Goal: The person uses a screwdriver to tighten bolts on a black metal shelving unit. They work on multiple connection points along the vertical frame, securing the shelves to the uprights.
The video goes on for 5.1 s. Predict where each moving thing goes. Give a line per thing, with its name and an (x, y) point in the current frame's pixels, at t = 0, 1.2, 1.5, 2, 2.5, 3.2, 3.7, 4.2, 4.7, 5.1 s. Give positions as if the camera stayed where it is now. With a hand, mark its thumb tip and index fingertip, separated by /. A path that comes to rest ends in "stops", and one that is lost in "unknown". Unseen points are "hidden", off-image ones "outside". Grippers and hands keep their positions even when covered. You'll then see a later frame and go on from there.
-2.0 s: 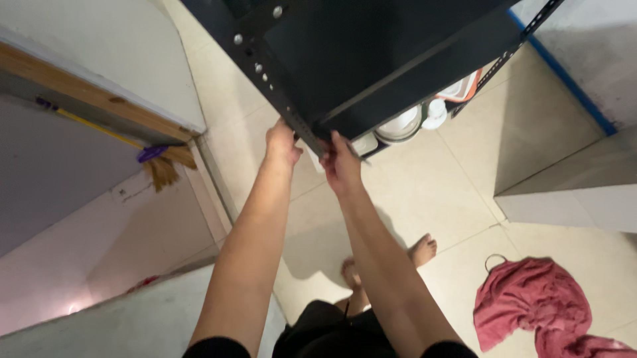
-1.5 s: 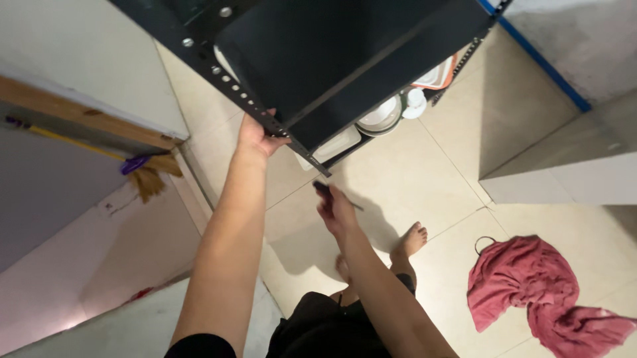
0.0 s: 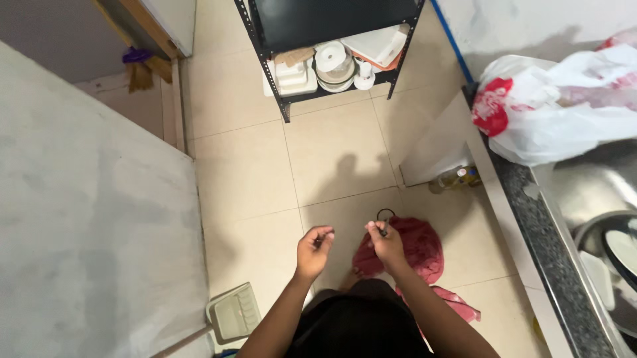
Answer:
black-handled screwdriver: (381, 231) (376, 211) (329, 157) (239, 83) (209, 11) outside outside outside outside outside
left hand: (332, 234)/(333, 229) (295, 228)/(293, 222) (245, 180)/(245, 177) (165, 74)/(167, 72) outside outside outside outside outside outside
right hand: (371, 224)/(366, 230) (362, 215)/(360, 208) (317, 152)/(316, 151) (228, 80)/(230, 81) (203, 10)/(209, 12) outside outside outside outside outside

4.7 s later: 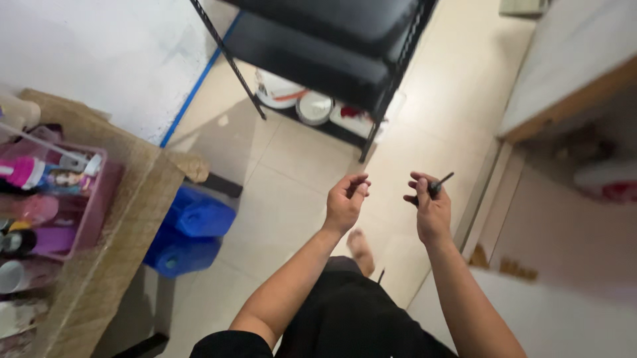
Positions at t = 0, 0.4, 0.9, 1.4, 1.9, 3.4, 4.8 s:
black-handled screwdriver: (432, 189) (386, 320) outside outside outside (361, 136) (380, 91)
left hand: (364, 186)/(366, 177) (299, 314)/(304, 302) outside outside outside (339, 92)/(347, 97) (383, 70)/(388, 63)
right hand: (421, 180)/(415, 175) (372, 311)/(369, 299) outside outside outside (361, 139)/(364, 132) (381, 93)/(382, 91)

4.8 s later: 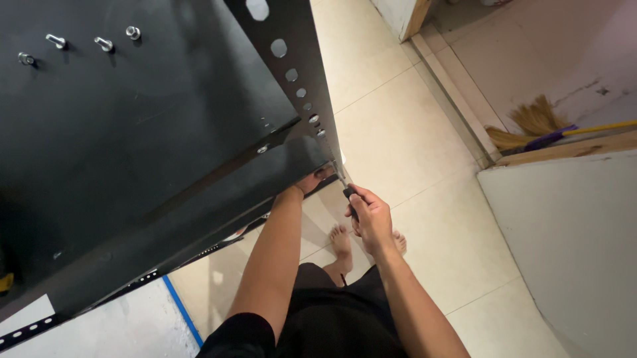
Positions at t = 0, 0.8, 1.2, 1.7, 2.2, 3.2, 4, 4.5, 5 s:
black-handled screwdriver: (349, 192) (351, 194) (347, 194) (352, 188) (351, 191) (352, 191) (354, 192) (358, 204) (365, 211)
left hand: (323, 166)/(321, 158) (322, 159)/(321, 162) (319, 156)/(317, 160) (303, 152)/(314, 154) (309, 153)/(316, 157) (313, 148)/(321, 144) (315, 154)/(321, 151) (331, 177)/(343, 171) (333, 168)/(339, 169)
right hand: (355, 196)/(348, 187) (359, 191)/(340, 190) (348, 198)/(347, 188) (358, 191)/(354, 184) (349, 197)/(353, 186) (350, 197)/(354, 187) (351, 197)/(355, 187) (357, 212)/(361, 200) (363, 218)/(366, 208)

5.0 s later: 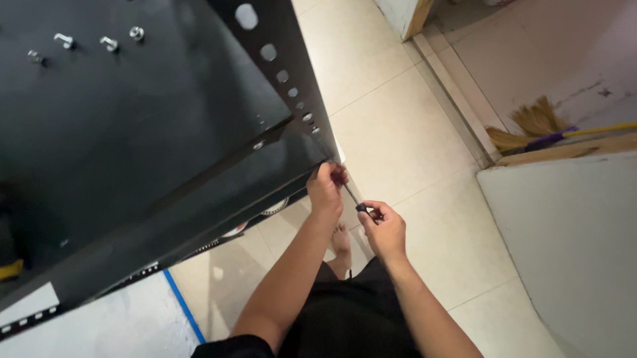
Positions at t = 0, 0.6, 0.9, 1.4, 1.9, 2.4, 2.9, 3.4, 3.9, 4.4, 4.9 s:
black-handled screwdriver: (361, 207) (431, 239) (479, 289) (536, 211) (545, 166) (476, 152) (463, 143) (470, 116) (500, 38) (403, 14) outside
left hand: (331, 164)/(337, 165) (328, 198)/(328, 196) (367, 220)/(367, 222) (467, 181)/(464, 184) (474, 132)/(472, 137) (443, 134)/(443, 137) (428, 123)/(428, 126) (425, 120)/(426, 117) (433, 99)/(439, 87) (178, 123)/(165, 96) (183, 122)/(173, 106)
right hand: (360, 213)/(363, 204) (420, 238)/(420, 246) (469, 282)/(466, 280) (522, 194)/(514, 192) (530, 150)/(531, 145) (474, 145)/(473, 143) (460, 144)/(459, 148) (458, 116)/(455, 113) (467, 47)/(462, 42) outside/(184, 8) (247, 3)/outside

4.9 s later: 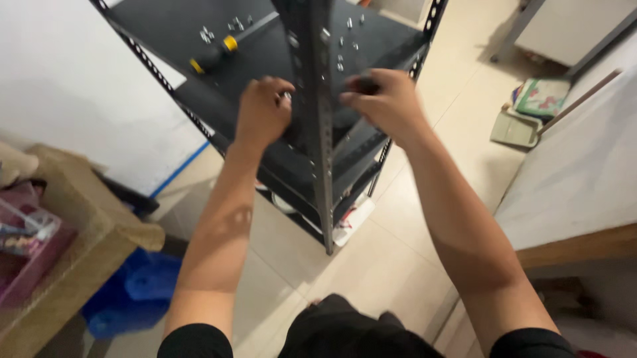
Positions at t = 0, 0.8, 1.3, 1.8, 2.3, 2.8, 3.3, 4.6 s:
black-handled screwdriver: (362, 87) (360, 237) (349, 227) (354, 232) (349, 234) (351, 229) stops
left hand: (285, 97)/(290, 90) (301, 210)/(306, 210) (323, 203)/(324, 204) (325, 205)/(325, 205) (321, 209)/(321, 213) stops
right hand: (353, 102)/(355, 93) (364, 241)/(358, 233) (355, 232)/(349, 226) (359, 229)/(348, 229) (359, 235)/(345, 235) (359, 227)/(344, 228) (356, 228)/(357, 222) (355, 230)/(351, 227)

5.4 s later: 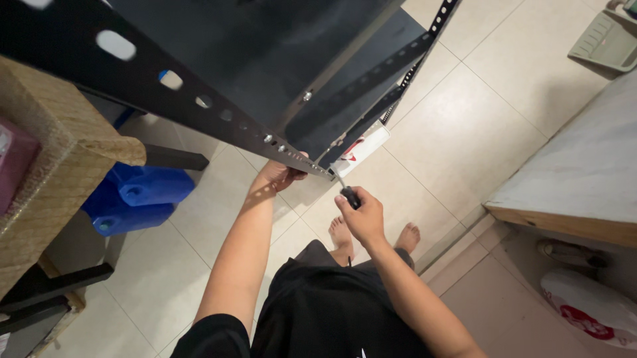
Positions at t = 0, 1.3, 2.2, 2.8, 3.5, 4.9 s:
black-handled screwdriver: (347, 192) (339, 159) outside (524, 43) (515, 58) (345, 174)
left hand: (304, 155)/(298, 163) (303, 154)/(301, 162) (279, 166)/(281, 163) (369, 128)/(361, 114) (459, 79)/(456, 73) (284, 138)/(287, 135)
right hand: (337, 196)/(342, 194) (315, 166)/(324, 168) outside (449, 62)/(493, 70) (473, 84)/(504, 84) (347, 178)/(343, 169)

